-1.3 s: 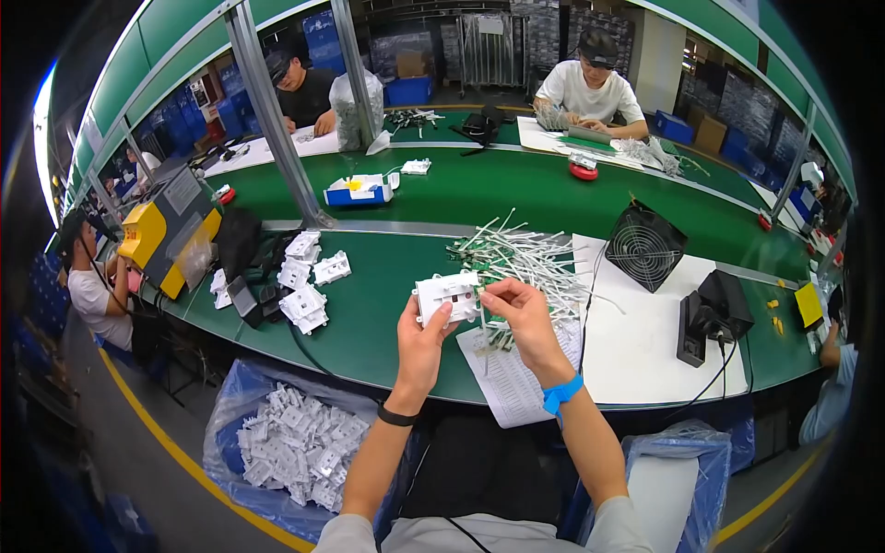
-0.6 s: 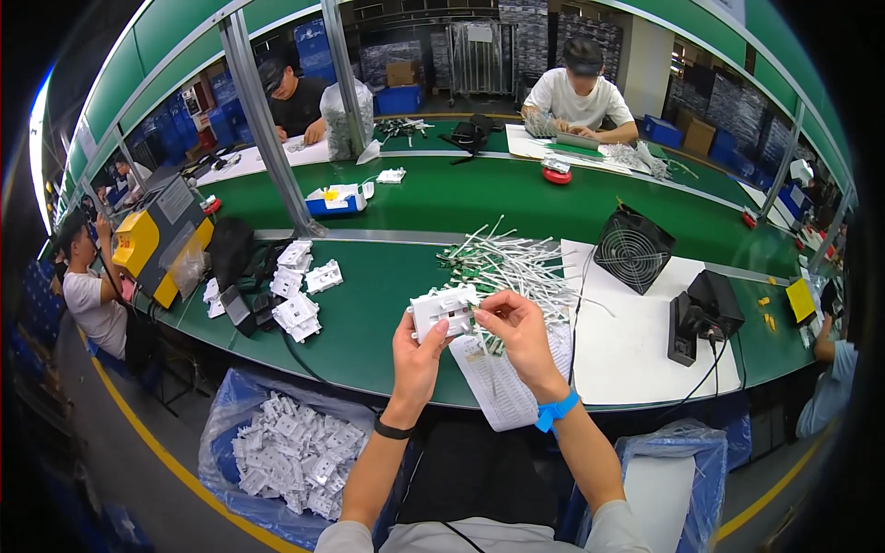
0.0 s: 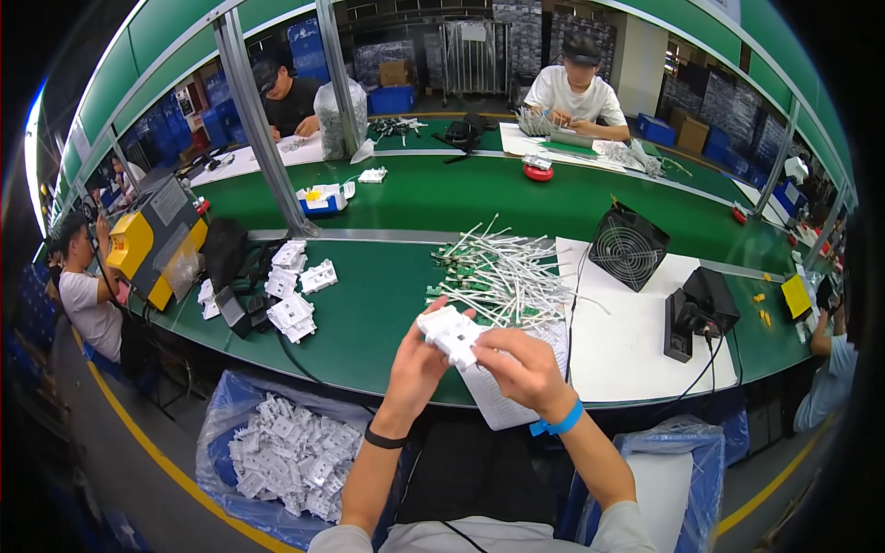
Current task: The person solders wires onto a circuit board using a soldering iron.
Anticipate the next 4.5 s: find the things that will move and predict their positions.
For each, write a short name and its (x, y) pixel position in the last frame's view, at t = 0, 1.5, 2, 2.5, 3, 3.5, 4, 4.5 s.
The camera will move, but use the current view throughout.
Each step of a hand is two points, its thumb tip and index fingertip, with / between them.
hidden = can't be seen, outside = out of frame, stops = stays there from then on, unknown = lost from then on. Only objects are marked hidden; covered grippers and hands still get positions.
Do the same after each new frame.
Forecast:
white plastic housing: (454, 336) (459, 358) (454, 363) (494, 343) (549, 326) (591, 347) (599, 338) (602, 336)
small green circuit board with white wire: (473, 348) (478, 348) (468, 350) (495, 324) (562, 311) (604, 342) (609, 336) (610, 336)
black soldering iron: (698, 322) (698, 322) (698, 322) (698, 322) (698, 322) (701, 319) (707, 326) (715, 347)
left hand: (435, 334)/(444, 300) (467, 363)/(461, 335) (460, 354)/(455, 344) (491, 329)/(485, 322) (559, 317)/(551, 293) (602, 340)/(600, 322) (606, 337)/(609, 320) (605, 336)/(611, 317)
right hand: (487, 360)/(476, 348) (483, 356)/(484, 351) (494, 347)/(489, 341) (489, 390)/(491, 356) (683, 337)/(685, 341) (693, 308)/(696, 310) (705, 315)/(702, 317) (717, 336)/(715, 338)

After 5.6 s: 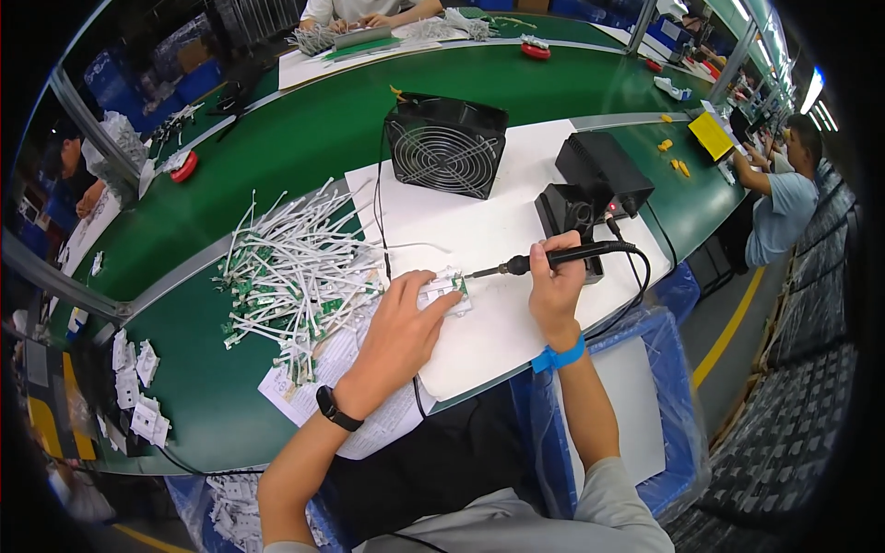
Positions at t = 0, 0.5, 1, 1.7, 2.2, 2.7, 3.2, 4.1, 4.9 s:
black soldering iron: (548, 257) (542, 257) (541, 257) (541, 257) (541, 257) (552, 261) (542, 271) (537, 273) (566, 251)

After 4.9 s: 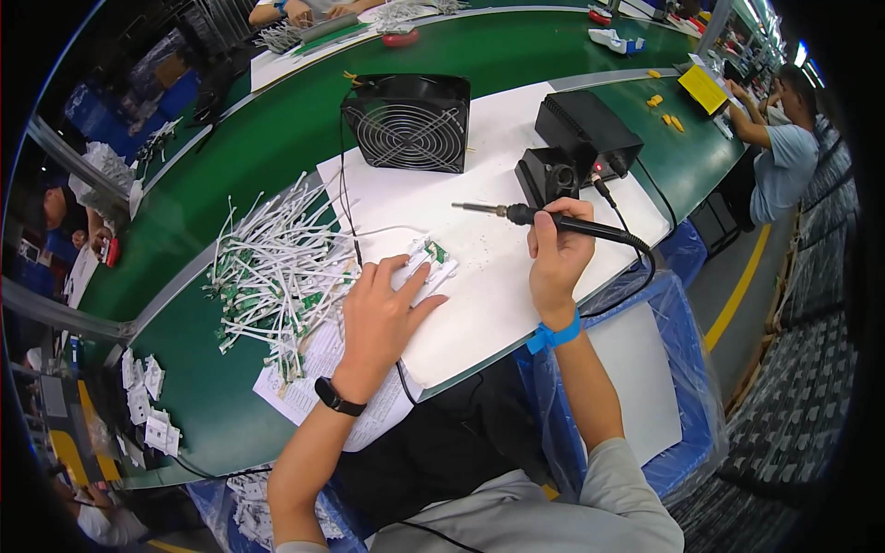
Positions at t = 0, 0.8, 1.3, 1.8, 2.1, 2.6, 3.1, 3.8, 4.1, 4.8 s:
white plastic housing: (426, 268) (390, 305) (365, 299) (357, 295) stops
small green circuit board with white wire: (436, 252) (394, 273) (374, 272) (367, 270) (364, 273) (362, 274) (371, 275) stops
black soldering iron: (548, 220) (514, 249) (497, 249) (493, 253) (489, 259) (485, 259) (501, 257) (502, 260) (503, 255) (540, 270)
left hand: (435, 301)/(425, 268) (455, 299)/(432, 274) (450, 305)/(430, 275) stops
right hand: (534, 210)/(547, 211) (500, 229)/(512, 230) (490, 236)/(502, 236) (492, 237)/(506, 237) (491, 240)/(505, 240) (492, 238)/(506, 240) (513, 229)/(526, 237) (511, 231)/(527, 240) (515, 226)/(528, 237) (553, 234)/(566, 247)

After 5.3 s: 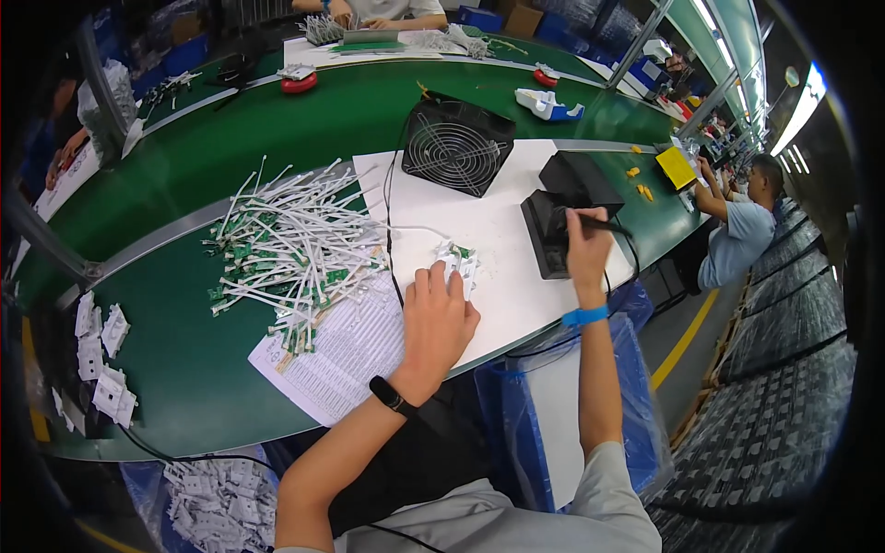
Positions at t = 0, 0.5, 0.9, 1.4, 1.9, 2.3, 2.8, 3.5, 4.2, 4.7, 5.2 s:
white plastic housing: (455, 268) (452, 278) (374, 300) (82, 227) stops
small green circuit board with white wire: (463, 253) (459, 262) (374, 271) (87, 218) stops
white plastic housing: (113, 330) (113, 330) (113, 330) (113, 330) (120, 320) (146, 319) (166, 334) (204, 335) (224, 353) (235, 367) (249, 400)
small green circuit board with white wire: hidden hidden hidden hidden hidden (224, 291) (189, 263) (230, 303) (248, 329) (261, 341) (264, 364)
left hand: (461, 303)/(452, 279) (461, 302)/(454, 277) (406, 323)/(392, 284) (156, 209)/(116, 197) (134, 332)/(103, 301) (162, 331)/(136, 309) (198, 331)/(161, 313) (245, 332)/(198, 304) (262, 352)/(216, 320) (271, 368)/(225, 335) (276, 383)/(256, 364)
right hand: (570, 210)/(575, 216) (567, 247)/(574, 263) (564, 250)/(566, 268) (567, 251)/(570, 269) (477, 282)/(482, 294) (230, 299)/(225, 288) (200, 264)/(198, 258) (238, 305)/(244, 300) (255, 332)/(260, 329) (268, 344)/(275, 339) (273, 373)/(271, 364)

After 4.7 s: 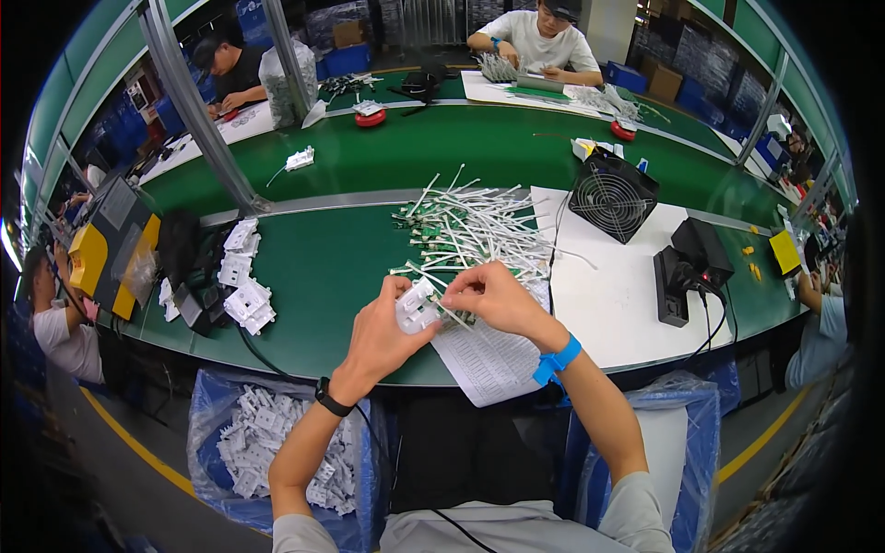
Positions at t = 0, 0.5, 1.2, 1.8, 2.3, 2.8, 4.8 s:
black soldering iron: (694, 279) (694, 279) (694, 279) (701, 281) (711, 312) (671, 310) hidden
white plastic housing: (418, 307) (418, 335) (503, 279) (603, 328) (598, 302) (592, 298) hidden
small green circuit board with white wire: (437, 300) (435, 317) (498, 268) (607, 326) (595, 304) (591, 301) hidden
left hand: (437, 324)/(406, 286) (439, 335)/(424, 317) (501, 277)/(496, 261) (604, 326)/(603, 301) (588, 308)/(591, 283) (566, 322)/(587, 307) unknown
right hand: (445, 303)/(449, 303) (442, 326)/(439, 321) (492, 323)/(490, 308) (690, 274)/(693, 272) (704, 307)/(709, 306) (663, 297)/(662, 304) unknown

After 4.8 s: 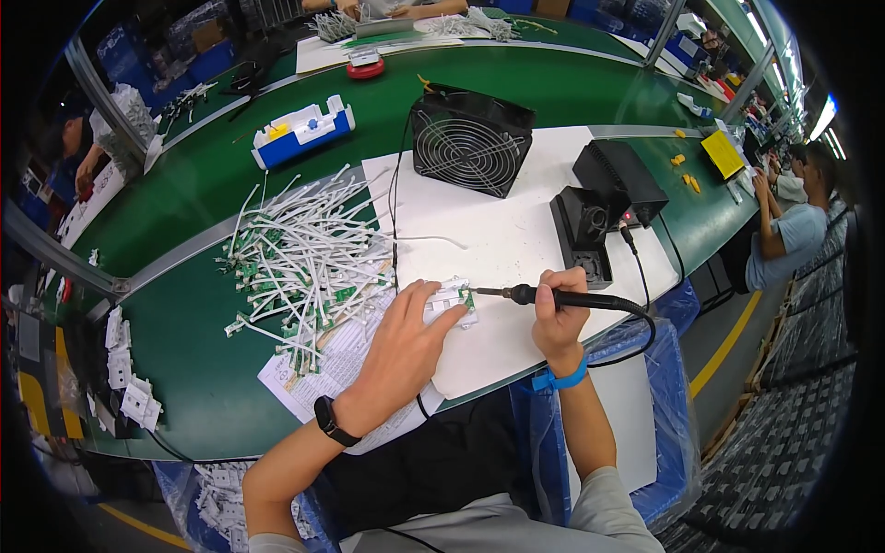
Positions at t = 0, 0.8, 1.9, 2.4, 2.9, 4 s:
black soldering iron: hidden (564, 299) (562, 302) (578, 285) (564, 284) (539, 285)
white plastic housing: hidden (443, 299) (444, 297) (446, 291) (461, 280) (462, 287)
small green circuit board with white wire: hidden (460, 296) (461, 294) (462, 286) (467, 262) (467, 265)

